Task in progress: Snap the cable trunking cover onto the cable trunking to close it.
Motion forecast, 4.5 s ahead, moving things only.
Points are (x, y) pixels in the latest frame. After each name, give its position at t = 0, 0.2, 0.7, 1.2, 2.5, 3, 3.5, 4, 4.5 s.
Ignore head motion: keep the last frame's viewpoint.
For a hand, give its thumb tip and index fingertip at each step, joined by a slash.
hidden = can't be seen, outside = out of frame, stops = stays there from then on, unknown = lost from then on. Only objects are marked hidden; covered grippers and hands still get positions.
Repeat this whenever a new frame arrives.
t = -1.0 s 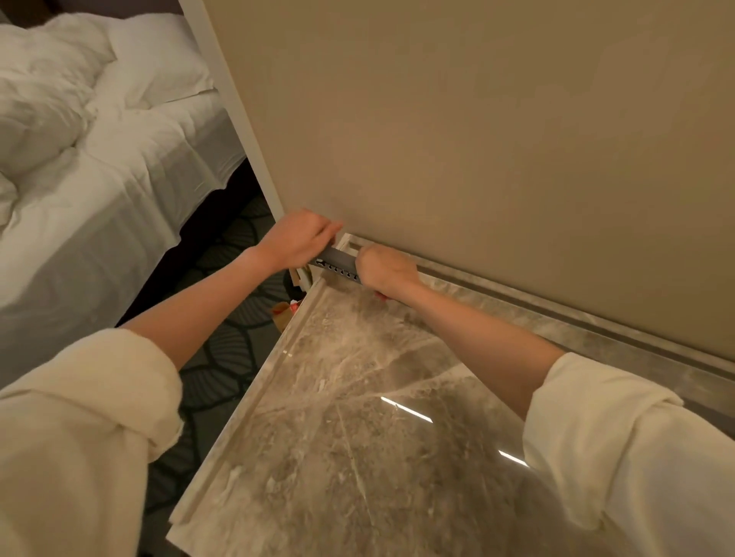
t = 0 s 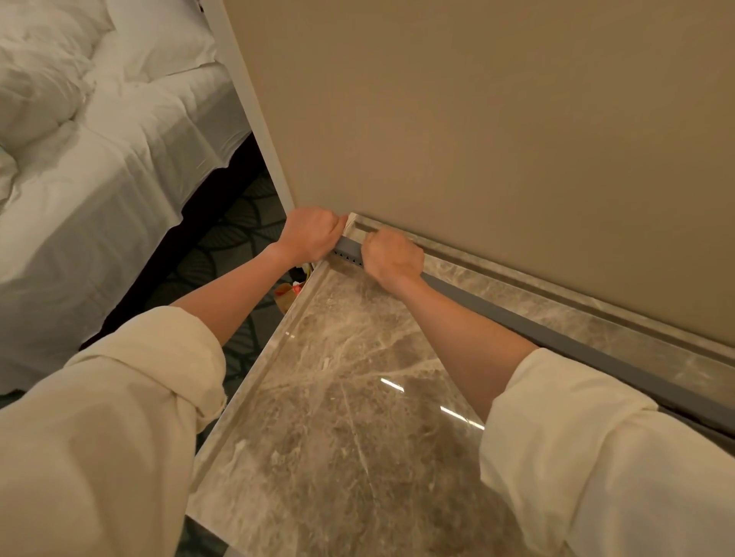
long gray trunking cover: (500, 316) (501, 316) (504, 320) (503, 325) (343, 240) (449, 286) (348, 242) stops
gray slotted cable trunking: (500, 324) (501, 320) (504, 325) (503, 335) (346, 253) (346, 252) (429, 295) (430, 294) (434, 298)
left hand: (345, 214)/(324, 239) (347, 215)/(322, 241) (347, 217)/(329, 244) (342, 221)/(325, 248) (330, 244)/(325, 218) (331, 243)/(339, 222) (322, 231)/(327, 230) (329, 241)/(332, 220) (328, 240)/(332, 233)
right hand: (377, 236)/(374, 254) (375, 244)/(376, 263) (375, 256)/(369, 272) (372, 248)/(366, 257) (354, 262)/(368, 253) (356, 258)/(362, 239) (354, 253)/(363, 250) (353, 257)/(361, 257) (355, 258)/(371, 258)

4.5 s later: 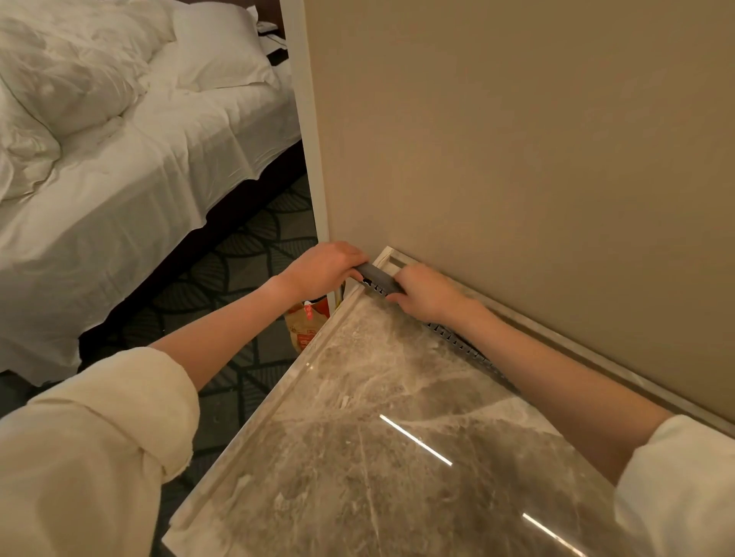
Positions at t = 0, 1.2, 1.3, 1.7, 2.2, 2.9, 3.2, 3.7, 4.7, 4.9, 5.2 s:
long gray trunking cover: (381, 277) (480, 342) (486, 347) (503, 366) (495, 362) (504, 363) (511, 361) (455, 304) (648, 437) (712, 481) outside
gray slotted cable trunking: (465, 348) (480, 347) (485, 351) (500, 374) (493, 365) (503, 366) (511, 365) (520, 363) (639, 420) (691, 454) (717, 468)
left hand: (363, 271)/(367, 265) (367, 252)/(353, 272) (369, 256)/(353, 276) (360, 252)/(350, 270) (363, 250)/(347, 273) (383, 264)/(351, 281) (386, 258)/(354, 272) (387, 236)/(369, 247) (538, 385)/(544, 349) (630, 441)/(639, 410) (662, 448)/(670, 430)
right hand: (387, 294)/(403, 296) (385, 279)/(382, 280) (384, 279)/(381, 280) (389, 276)/(380, 280) (381, 272)/(376, 292) (402, 291)/(388, 301) (405, 278)/(397, 289) (439, 307)/(468, 333) (674, 457)/(679, 440) outside outside

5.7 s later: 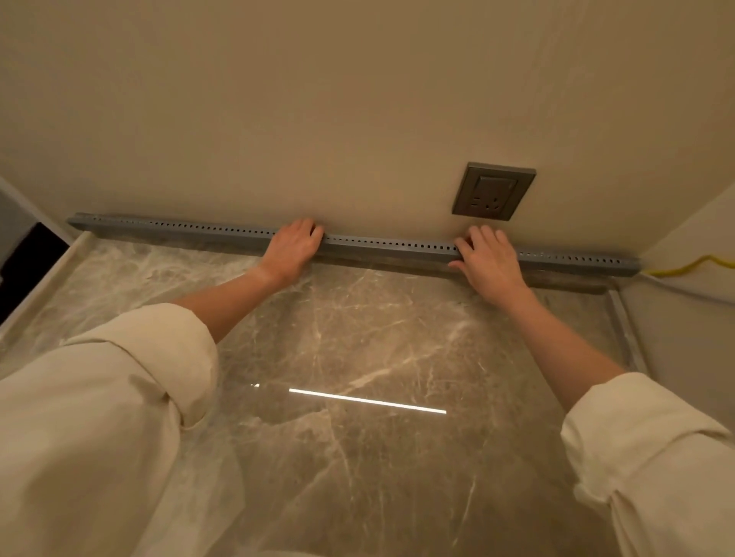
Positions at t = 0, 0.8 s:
left hand: (297, 252)/(312, 236) (325, 256)/(314, 235)
right hand: (455, 265)/(468, 244) (450, 272)/(463, 259)

